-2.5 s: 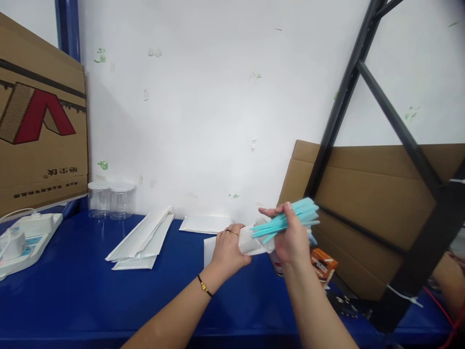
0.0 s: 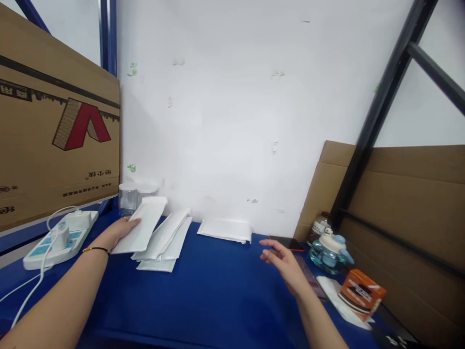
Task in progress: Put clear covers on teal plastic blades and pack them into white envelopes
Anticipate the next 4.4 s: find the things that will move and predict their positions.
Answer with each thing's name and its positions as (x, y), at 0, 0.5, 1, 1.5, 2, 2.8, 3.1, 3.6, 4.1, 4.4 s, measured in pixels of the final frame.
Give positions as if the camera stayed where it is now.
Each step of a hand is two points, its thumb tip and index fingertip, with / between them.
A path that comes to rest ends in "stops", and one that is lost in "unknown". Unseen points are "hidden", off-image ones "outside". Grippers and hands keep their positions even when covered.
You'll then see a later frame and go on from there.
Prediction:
white padded envelope: (141, 224) (153, 231) (166, 238) stops
white padded envelope: (225, 229) (225, 229) (239, 224) (260, 253) (252, 242) (251, 228) (233, 244) (221, 264) (188, 243) (201, 220)
bunch of teal plastic blades: hidden hidden hidden hidden hidden hidden (262, 263) (255, 261) (248, 268) (248, 268)
right hand: (266, 251)/(261, 244) (254, 247)/(247, 229) (259, 229)/(255, 227) (278, 252)/(272, 248) (273, 258)/(273, 251) (262, 251)/(261, 253) (262, 246)/(261, 253) (261, 246)/(262, 255) (255, 249)/(259, 256) (258, 248)/(260, 257)

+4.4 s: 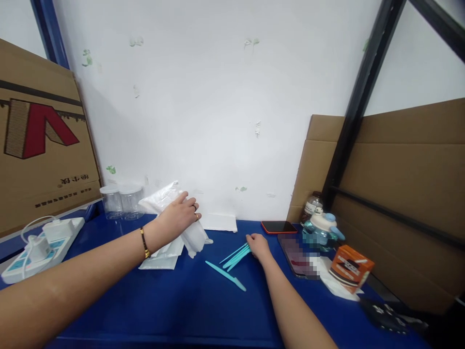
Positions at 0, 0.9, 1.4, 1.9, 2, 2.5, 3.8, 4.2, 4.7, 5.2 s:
white padded envelope: (177, 216) (199, 225) (206, 226) (227, 234) (224, 232) (183, 212) (277, 264) stops
bunch of teal plastic blades: (237, 256) (231, 258) (232, 258) (232, 258) (232, 258) (232, 258) (236, 258) (227, 257) (223, 258) (219, 260)
teal plastic blade: hidden hidden hidden hidden hidden hidden hidden (249, 266) (246, 265) (244, 246)
left hand: (189, 218)/(198, 222) (187, 231)/(200, 217) (193, 235)/(204, 221) (216, 238)/(228, 226) (211, 238)/(223, 224) (176, 215)/(185, 204) (233, 282)/(233, 246) (217, 265)/(221, 251) (215, 267)/(219, 253) (218, 263)/(220, 246)
right hand: (247, 236)/(250, 244) (245, 251)/(246, 249) (253, 236)/(250, 234) (252, 252)/(250, 248) (253, 250)/(252, 248) (256, 253)/(255, 250) (275, 251)/(265, 239) (252, 257)/(241, 254) (262, 273)/(256, 267) (257, 254)/(255, 253)

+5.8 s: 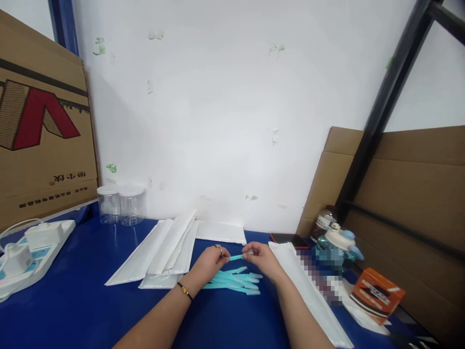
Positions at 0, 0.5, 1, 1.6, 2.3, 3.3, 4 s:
left hand: (226, 258)/(228, 259) (221, 256)/(222, 250) (226, 264)/(228, 256) (221, 258)/(221, 259) (224, 260)/(223, 265) (230, 270)/(228, 272) (229, 269)/(227, 269)
right hand: (245, 256)/(245, 254) (243, 267)/(243, 264) (244, 264)/(245, 261) (252, 262)/(252, 261) (256, 272)/(257, 271) (254, 277)/(255, 276) (254, 292)/(256, 288)

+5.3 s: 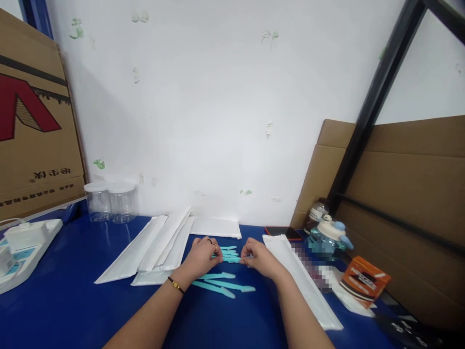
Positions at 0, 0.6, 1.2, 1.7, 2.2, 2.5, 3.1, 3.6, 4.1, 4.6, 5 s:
teal plastic blade: (230, 285) (230, 285) (230, 285) (230, 285) (227, 268) (221, 260) hidden hidden hidden hidden hidden
teal plastic blade: (214, 288) (214, 288) (214, 288) (214, 288) (214, 288) (214, 288) (219, 280) (221, 273) stops
clear plastic blade cover: hidden hidden hidden hidden hidden hidden hidden hidden hidden (249, 250) (254, 241)
left hand: (220, 259)/(219, 262) (219, 264)/(217, 264) (219, 253)/(218, 255) (213, 254)/(215, 250) (224, 266)/(221, 270) (214, 257)/(213, 261) (217, 283)/(215, 279) (222, 278)/(220, 276) (217, 255)/(222, 248) (217, 259)/(219, 256) (218, 251)/(219, 253)
right hand: (243, 261)/(245, 260) (230, 275)/(232, 273) (240, 259)/(241, 259) (251, 256)/(253, 255) (241, 274)/(243, 272) (251, 257)/(253, 257) (232, 282)/(234, 281) (253, 264)/(254, 265) (259, 246)/(252, 245) (253, 250)/(252, 251) (253, 240)/(251, 237)

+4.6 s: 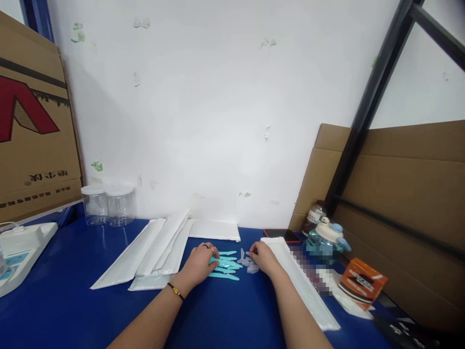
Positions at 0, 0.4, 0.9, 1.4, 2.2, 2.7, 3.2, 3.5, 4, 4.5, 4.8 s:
teal plastic blade: hidden (220, 254) (220, 252) (222, 255) (218, 297) stops
clear plastic blade cover: (248, 253) (253, 244) (237, 248) (230, 254) (239, 299) stops
clear plastic blade cover: hidden hidden hidden hidden hidden (248, 261) (246, 252) (244, 253) (239, 254) (239, 252) (235, 257)
left hand: (217, 262)/(218, 259) (217, 254)/(218, 256) (219, 252)/(219, 254) (222, 256)/(222, 258) (218, 277)/(217, 276) (220, 270)/(218, 271) (218, 259)/(217, 261) (218, 258)/(218, 261) (219, 260)/(218, 262) stops
right hand: (252, 253)/(251, 254) (252, 243)/(250, 240) (239, 247)/(241, 247) (234, 255)/(236, 254) (257, 274)/(253, 267) (252, 268)/(253, 266) (246, 251)/(246, 250) (246, 250)/(246, 251) (243, 257)/(243, 254) (245, 256)/(245, 252) (241, 260)/(240, 256)

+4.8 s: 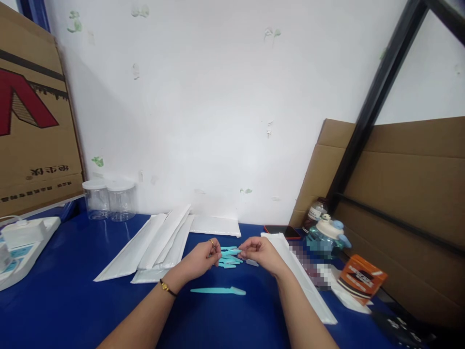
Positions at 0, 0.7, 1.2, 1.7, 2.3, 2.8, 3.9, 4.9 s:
teal plastic blade: (223, 253) (219, 282) stops
teal plastic blade: hidden (219, 264) (220, 256) (223, 254) (224, 274) (220, 276) stops
teal plastic blade: hidden hidden hidden hidden hidden (221, 258) (222, 270) (222, 270)
clear plastic blade cover: (235, 252) (235, 284) stops
clear plastic blade cover: hidden (249, 256) (245, 248) (239, 254) (239, 274) (236, 278) stops
left hand: (223, 255)/(220, 256) (215, 266)/(216, 263) (215, 256)/(213, 263) (218, 253)/(216, 259) (222, 268)/(220, 274) (214, 258)/(213, 262) (218, 263)/(220, 261) (217, 252)/(215, 257)
right hand: (241, 255)/(240, 251) (256, 264)/(253, 260) (247, 252)/(244, 251) (242, 255)/(244, 252) (248, 253)/(248, 252) (256, 263)/(253, 264) (259, 252)/(253, 251) (246, 248)/(247, 245)

